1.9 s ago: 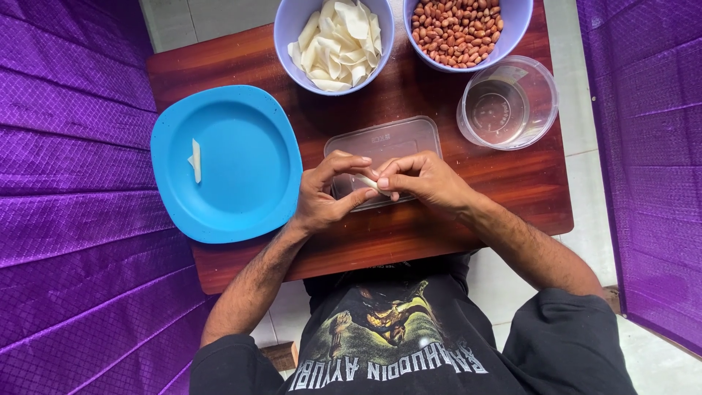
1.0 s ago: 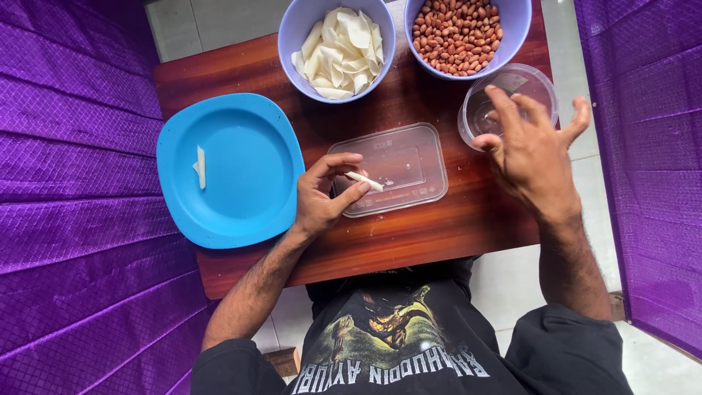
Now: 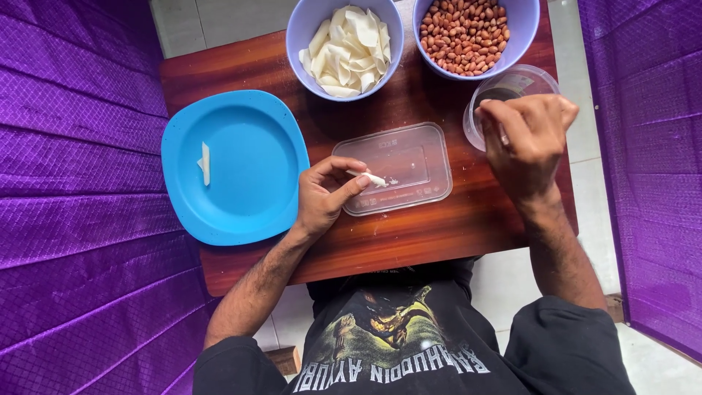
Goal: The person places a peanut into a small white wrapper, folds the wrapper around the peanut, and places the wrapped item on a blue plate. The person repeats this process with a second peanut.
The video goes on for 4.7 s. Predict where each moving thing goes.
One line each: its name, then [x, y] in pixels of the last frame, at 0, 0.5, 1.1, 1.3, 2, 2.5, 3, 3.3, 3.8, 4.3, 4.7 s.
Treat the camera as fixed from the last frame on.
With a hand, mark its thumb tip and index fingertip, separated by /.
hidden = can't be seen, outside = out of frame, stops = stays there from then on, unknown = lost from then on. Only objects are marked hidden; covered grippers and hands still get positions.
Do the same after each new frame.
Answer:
small rolled white wrapper: [370, 178] [368, 175] [370, 175] [371, 174] [368, 176] [375, 179] [366, 181] [363, 183] [361, 187] stops
left hand: [367, 179]/[363, 167] [367, 176]/[360, 165] [368, 174]/[362, 169] [369, 175]/[363, 168] [367, 181]/[359, 164] [375, 184]/[373, 175] [369, 182]/[367, 180] [368, 183]/[366, 183] [368, 188]/[364, 189] [368, 194]/[367, 185] [366, 196]/[365, 189]
right hand: [486, 104]/[480, 106] [367, 188]/[374, 174] [371, 176]/[373, 160] [372, 175]/[380, 148] [370, 179]/[372, 155] [375, 180]/[381, 138] [373, 184]/[373, 154] [369, 185]/[372, 167] [364, 192]/[368, 173] [367, 189]/[368, 172] [362, 197]/[367, 174]

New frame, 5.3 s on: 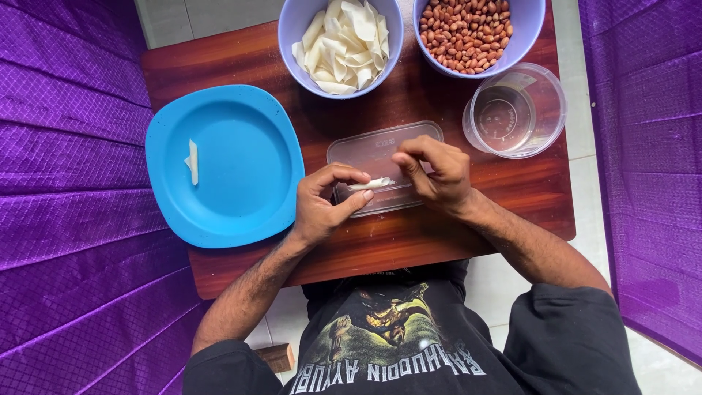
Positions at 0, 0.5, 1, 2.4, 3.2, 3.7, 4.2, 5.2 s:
small rolled white wrapper: [371, 184] [380, 185] [380, 183] [373, 180] [363, 178] [237, 167] [207, 163] [200, 157]
left hand: [371, 196]/[365, 180] [377, 188]/[376, 188] [372, 185]/[374, 186] [374, 191]/[366, 183] [343, 191]/[339, 188] [195, 169]/[193, 168] stops
right hand: [394, 152]/[393, 156] [372, 195]/[366, 171] [370, 192]/[372, 181] [378, 168]/[373, 166] [376, 170]/[373, 164] [240, 162]/[237, 157] [204, 163]/[196, 144] [209, 156]/[204, 154]

